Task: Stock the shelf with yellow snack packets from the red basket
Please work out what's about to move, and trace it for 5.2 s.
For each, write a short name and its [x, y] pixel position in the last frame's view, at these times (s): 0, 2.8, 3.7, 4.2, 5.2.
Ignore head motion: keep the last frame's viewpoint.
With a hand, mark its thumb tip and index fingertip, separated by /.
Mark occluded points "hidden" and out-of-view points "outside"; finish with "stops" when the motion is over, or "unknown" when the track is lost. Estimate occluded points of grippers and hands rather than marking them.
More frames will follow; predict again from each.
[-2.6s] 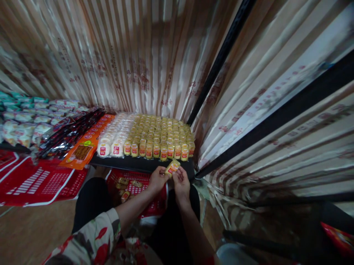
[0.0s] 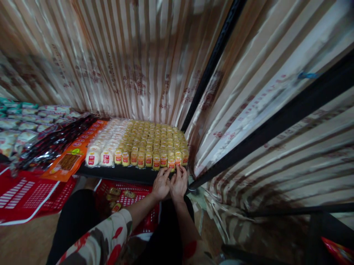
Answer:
yellow snack packet with red label: hidden [134, 198] [162, 175] [177, 159] [186, 158]
right hand: [176, 176]/[176, 165] [133, 199]/[132, 190] [167, 187]/[171, 175] [168, 175]/[172, 166] unknown

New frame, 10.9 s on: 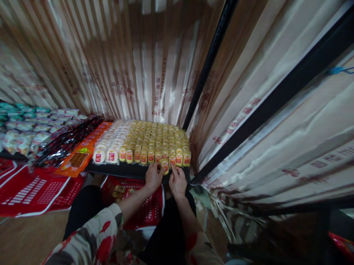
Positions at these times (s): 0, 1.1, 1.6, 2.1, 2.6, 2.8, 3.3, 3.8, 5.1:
left hand: [163, 169]/[162, 167] [163, 166]/[165, 165] [164, 166]/[166, 163] [162, 169]/[165, 162] [163, 173]/[166, 162] [164, 173]/[166, 162] [156, 173]/[158, 159] stops

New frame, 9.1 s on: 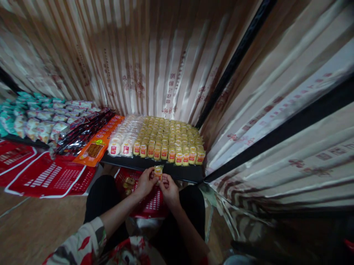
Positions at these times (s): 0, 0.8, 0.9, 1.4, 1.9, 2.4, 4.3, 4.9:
yellow snack packet with red label: [158, 173] [172, 159] stops
left hand: [156, 178]/[157, 170] [171, 162]/[169, 155] [171, 162]/[169, 154] [169, 161]/[169, 160] [169, 161]/[169, 161] [170, 161]/[170, 163] unknown
right hand: [159, 180]/[160, 176] [180, 168]/[178, 160] [180, 168]/[178, 160] [179, 170]/[178, 160] [179, 170]/[178, 160] [179, 171]/[178, 160] [140, 210]/[137, 208] unknown

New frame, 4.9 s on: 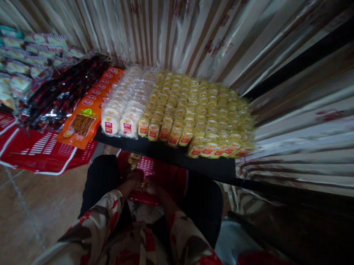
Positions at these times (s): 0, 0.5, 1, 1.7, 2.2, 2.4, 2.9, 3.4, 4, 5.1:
yellow snack packet with red label: hidden hidden [149, 175] [165, 171] [185, 152] [186, 152] [188, 153] [186, 152] [187, 149] [186, 148]

